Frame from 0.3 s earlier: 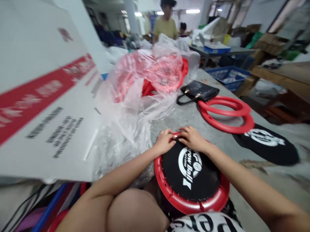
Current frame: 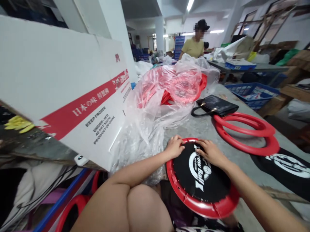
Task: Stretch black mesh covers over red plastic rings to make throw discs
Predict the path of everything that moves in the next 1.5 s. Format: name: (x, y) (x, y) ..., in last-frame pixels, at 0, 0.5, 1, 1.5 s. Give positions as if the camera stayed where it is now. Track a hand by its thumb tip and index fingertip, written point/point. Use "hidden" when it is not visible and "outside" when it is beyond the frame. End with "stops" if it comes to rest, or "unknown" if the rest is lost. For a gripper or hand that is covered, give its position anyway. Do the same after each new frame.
red ring with black mesh cover: (201, 177) (194, 164) stops
red plastic ring: (244, 124) (241, 122) (238, 116) (243, 114)
left hand: (183, 147)/(183, 144) (178, 141)/(178, 138) (178, 140)/(178, 137) (179, 140)/(178, 135)
right hand: (195, 149)/(193, 142) (236, 129)/(234, 126) (255, 113)/(249, 114) (269, 118)/(263, 118)

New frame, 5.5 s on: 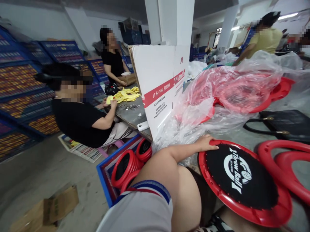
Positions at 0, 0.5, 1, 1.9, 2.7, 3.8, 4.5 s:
red ring with black mesh cover: (241, 179) (233, 174) (229, 172) (245, 158) (273, 168) outside outside
red plastic ring: hidden outside (268, 179) (246, 156) (276, 163) outside (296, 229)
left hand: (220, 149)/(217, 141) (219, 147)/(216, 140) (217, 141)/(217, 139) (202, 119)/(215, 126) (209, 125)/(205, 124) outside/(275, 206) outside/(283, 185)

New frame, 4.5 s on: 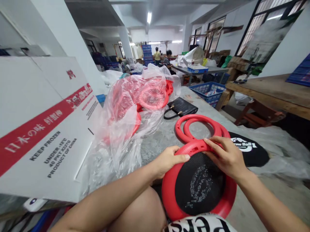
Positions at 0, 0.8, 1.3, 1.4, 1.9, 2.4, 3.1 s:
red ring with black mesh cover: (200, 183) (205, 190) (202, 191) (203, 195) (213, 218) (215, 220) (228, 202)
red plastic ring: (199, 180) (203, 187) (199, 186) (199, 188) (202, 188) (207, 199) (214, 177)
left hand: (193, 157)/(187, 155) (198, 149)/(198, 159) (201, 151)/(201, 163) (204, 157)/(198, 163) (197, 163)/(201, 154) (216, 208)/(206, 190) (213, 221)/(207, 194)
right hand: (207, 149)/(204, 139) (214, 156)/(210, 147) (221, 166)/(218, 154) (222, 170)/(219, 163) (236, 197)/(229, 175) (228, 195)/(218, 176) (260, 203)/(261, 196)

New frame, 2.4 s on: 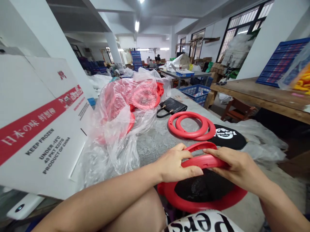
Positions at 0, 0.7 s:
red ring with black mesh cover: (202, 184) (211, 167)
red plastic ring: (196, 170) (200, 151)
left hand: (202, 172)/(195, 165) (199, 178)/(195, 164)
right hand: (211, 164)/(203, 151) (233, 164)/(234, 160)

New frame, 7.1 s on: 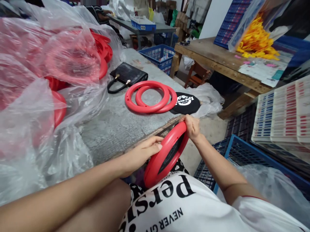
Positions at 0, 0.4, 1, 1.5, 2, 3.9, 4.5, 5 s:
red ring with black mesh cover: (167, 154) (171, 153) (181, 166) (177, 167) (166, 161) (172, 138) (136, 122) (116, 146)
red plastic ring: (164, 151) (166, 148) (177, 159) (175, 162) (164, 158) (169, 135) (137, 127) (115, 143)
left hand: (165, 145)/(167, 144) (167, 148)/(169, 141) (173, 161)/(176, 163) (173, 185)/(169, 172) (170, 151)/(166, 151) (163, 150)/(154, 155) (100, 123)/(110, 126) (59, 145)/(90, 137)
right hand: (187, 117)/(181, 124) (189, 116)/(183, 124) (204, 135)/(194, 137) (199, 139)/(190, 143) (193, 119)/(187, 127) (197, 109)/(183, 112) (179, 115)/(168, 89) (136, 121)/(151, 108)

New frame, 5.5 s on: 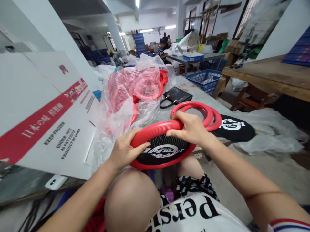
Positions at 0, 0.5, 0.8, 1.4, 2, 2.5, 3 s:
red ring with black mesh cover: (163, 146) (161, 148) (181, 167) (188, 185) (196, 184) (196, 185) (201, 188)
red plastic ring: (163, 145) (161, 147) (180, 166) (194, 200) (208, 202) stops
left hand: (148, 142)/(144, 133) (151, 142)/(150, 134) (167, 144)/(169, 147) (175, 179)/(182, 202) (188, 205)/(194, 186) (184, 193)/(194, 180) (180, 211)/(191, 182)
right hand: (165, 131)/(176, 126) (171, 118)/(180, 123) (180, 136)/(181, 124) (216, 179)/(218, 165) (222, 190)/(229, 174) (212, 191)/(214, 173) (228, 192)/(227, 181)

